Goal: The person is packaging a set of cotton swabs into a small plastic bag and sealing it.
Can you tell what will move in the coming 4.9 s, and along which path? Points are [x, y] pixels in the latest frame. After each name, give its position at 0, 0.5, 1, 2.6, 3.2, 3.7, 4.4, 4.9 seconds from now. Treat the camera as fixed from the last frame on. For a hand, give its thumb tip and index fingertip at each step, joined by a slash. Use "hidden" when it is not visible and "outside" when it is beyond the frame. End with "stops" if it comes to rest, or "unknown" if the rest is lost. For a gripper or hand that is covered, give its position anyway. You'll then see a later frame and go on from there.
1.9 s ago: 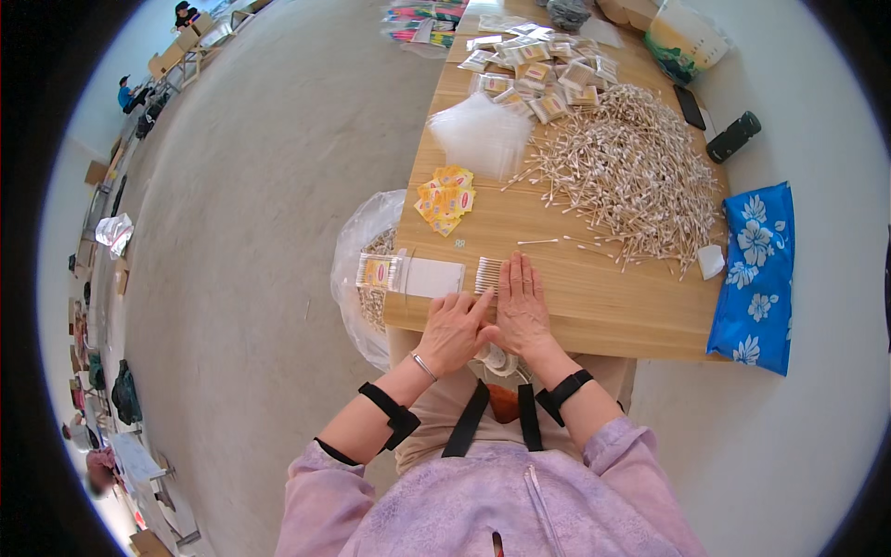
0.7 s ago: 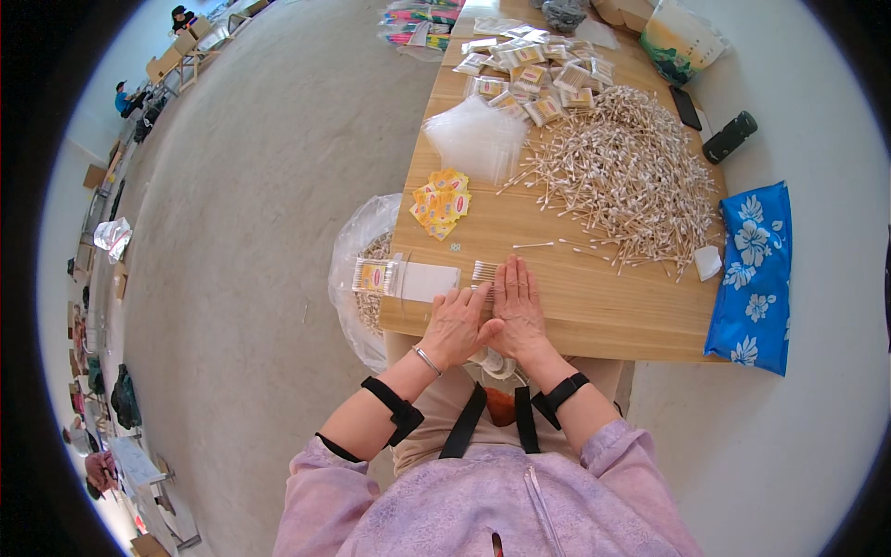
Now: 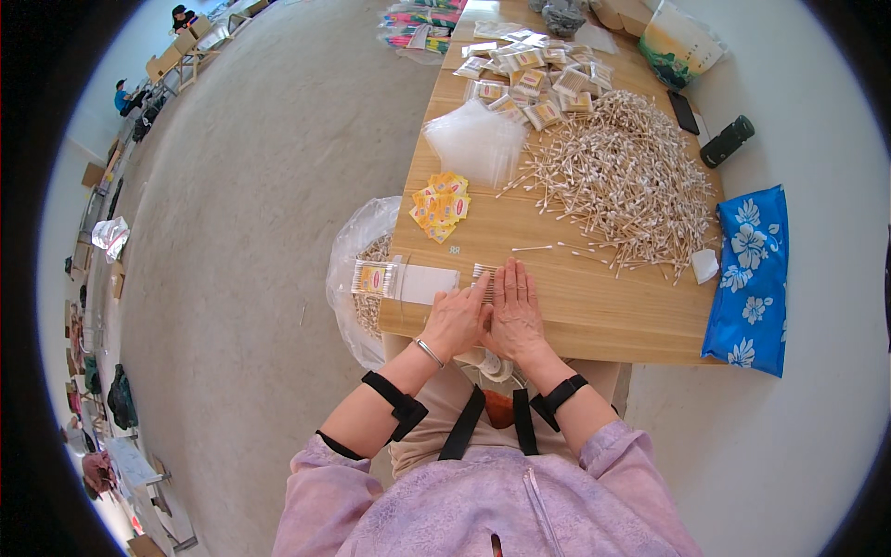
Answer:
row of cotton swabs: [486, 283] [487, 283] [488, 289] [436, 287] [428, 287] [427, 286] [411, 284] [400, 283]
left hand: [487, 312]/[484, 275] [484, 307]/[484, 271] [483, 305]/[480, 269] [425, 271]/[428, 247] [408, 261]/[422, 248] [415, 270]/[421, 250] [370, 264]/[383, 255] [369, 263]/[381, 255]
right hand: [483, 316]/[505, 267] [480, 318]/[504, 268] [475, 332]/[500, 279] [424, 313]/[449, 269] [416, 313]/[446, 272] [416, 323]/[440, 275] unknown

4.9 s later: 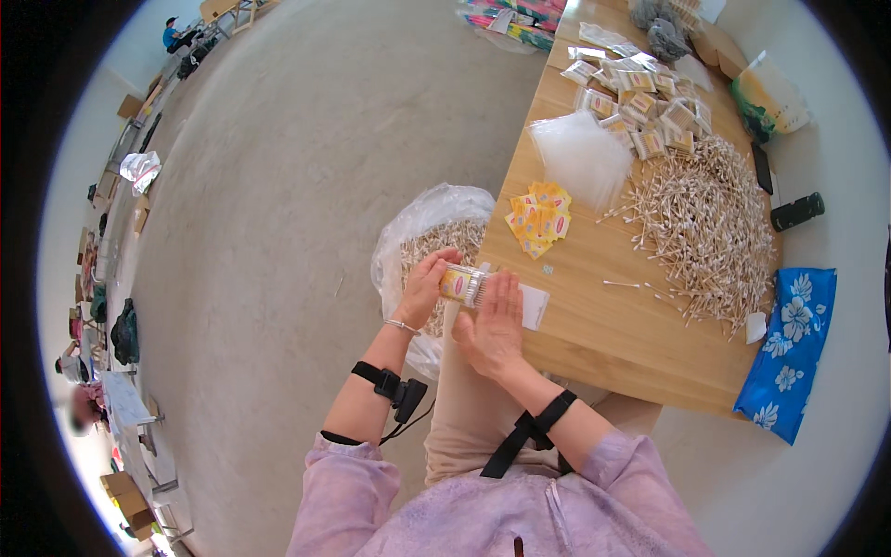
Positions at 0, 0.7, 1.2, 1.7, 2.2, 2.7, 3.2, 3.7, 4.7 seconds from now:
small clear swab bag with yellow label: [459, 283] [459, 283] [449, 281] [446, 277] [446, 275] [448, 277] [446, 279] [454, 276] [391, 269]
left hand: [443, 258]/[454, 250] [440, 252]/[461, 244] [425, 278]/[439, 283] [463, 282]/[464, 289] [472, 275]/[467, 264] [465, 285]/[465, 285] [464, 295]/[461, 285] [454, 258]/[460, 259] [379, 246]/[385, 253]
right hand: [460, 318]/[497, 274] [478, 274]/[492, 244] [471, 277]/[480, 246] [469, 279]/[472, 249] [465, 273]/[460, 257] [464, 273]/[461, 257] [463, 270]/[462, 254] [464, 270]/[468, 249] [446, 259]/[468, 233]

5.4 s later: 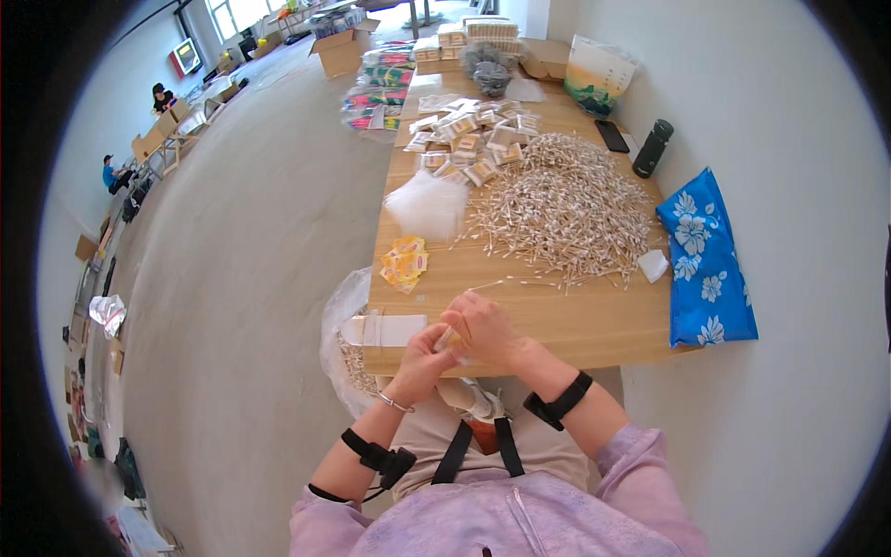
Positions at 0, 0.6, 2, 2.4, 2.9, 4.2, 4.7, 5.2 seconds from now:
small clear swab bag with yellow label: [447, 338] [461, 353] [466, 363] [468, 364] [471, 352] stops
left hand: [451, 338]/[451, 331] [484, 365]/[489, 354] [477, 374]/[481, 357] [480, 374]/[483, 361] [486, 365]/[489, 357] stops
right hand: [442, 318]/[452, 315] [482, 345]/[473, 333] [488, 341]/[487, 334] [481, 346]/[483, 346] [483, 360]/[475, 333] [501, 346]/[500, 334] [494, 343]/[498, 336] [490, 339]/[488, 329]

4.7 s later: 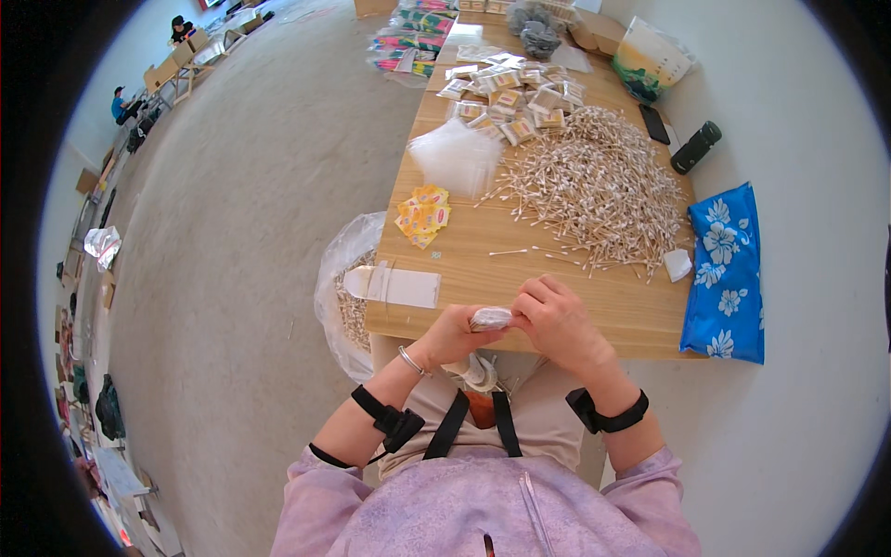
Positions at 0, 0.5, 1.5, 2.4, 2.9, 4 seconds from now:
small clear swab bag with yellow label: [490, 320] [494, 320] [489, 318] [498, 312] [502, 308] [503, 304]
left hand: [502, 334]/[506, 322] [504, 337]/[509, 327] [504, 336]/[509, 324] [497, 317]/[495, 297] [495, 307]/[495, 294] [496, 300]/[494, 300]
right hand: [517, 318]/[524, 312] [517, 314]/[517, 303] [507, 323]/[500, 305] [501, 317]/[502, 300] [509, 311]/[506, 295] [511, 300]/[512, 302]

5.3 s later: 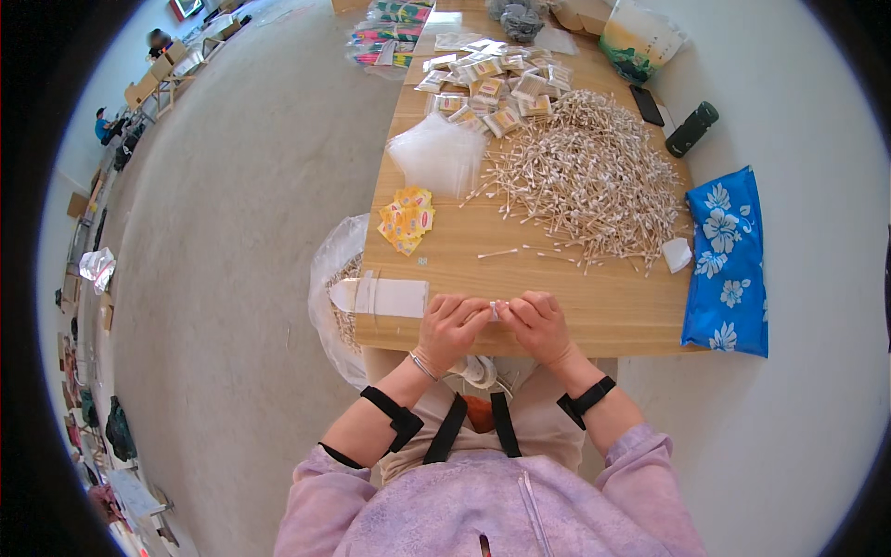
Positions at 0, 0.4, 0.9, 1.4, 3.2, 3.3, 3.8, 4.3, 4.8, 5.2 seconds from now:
left hand: [479, 321]/[491, 311] [479, 322]/[492, 311] [481, 316]/[484, 307] [484, 303]/[480, 302] [483, 319]/[479, 301] [486, 317]/[481, 294] [476, 318]/[482, 314] [482, 316]/[486, 305] [484, 302]/[481, 306] [485, 293]/[485, 295]
right hand: [511, 318]/[503, 306] [513, 320]/[503, 305] [509, 317]/[501, 305] [497, 307]/[496, 304] [496, 315]/[495, 303] [497, 314]/[496, 299] [512, 316]/[505, 304] [506, 317]/[505, 308] [499, 305]/[502, 307] [499, 297]/[500, 301]

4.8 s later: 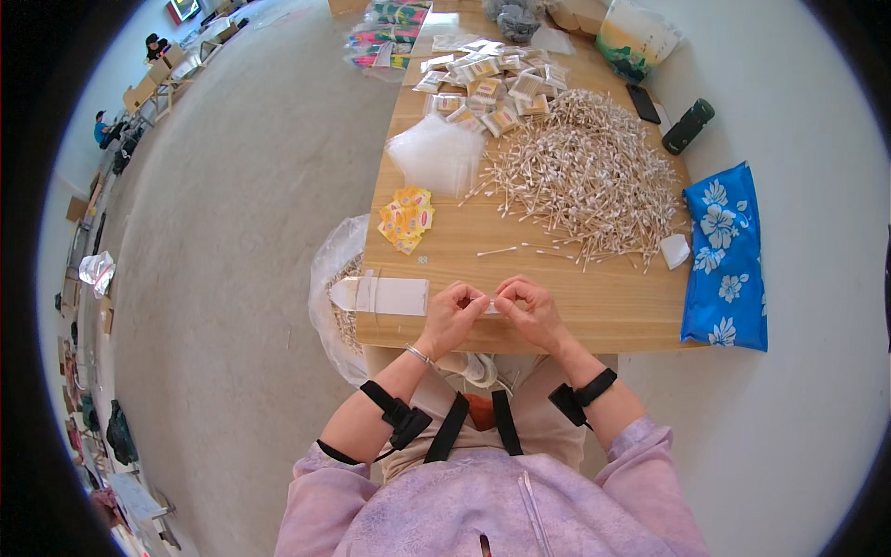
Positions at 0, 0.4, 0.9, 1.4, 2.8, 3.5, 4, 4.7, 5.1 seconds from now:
small clear swab bag with yellow label: [491, 306] [489, 304] [505, 306] [482, 338] hidden hidden hidden hidden hidden
empty clear plastic bag: hidden hidden hidden hidden [451, 212] [363, 281] [358, 287] [344, 264] [333, 278]
left hand: [486, 300]/[482, 303] [486, 290]/[486, 293] [497, 342]/[486, 286] [482, 352]/[491, 320] [444, 286]/[436, 269] [364, 280]/[358, 277] [348, 286]/[349, 285] [350, 286]/[332, 290] [343, 291]/[333, 297]
right hand: [500, 302]/[503, 304] [500, 295]/[501, 299] [508, 276]/[510, 285] [487, 306]/[487, 310] [480, 200]/[474, 204] [356, 258]/[368, 264] [350, 273]/[360, 273] [358, 279]/[362, 284] [351, 280]/[356, 277]

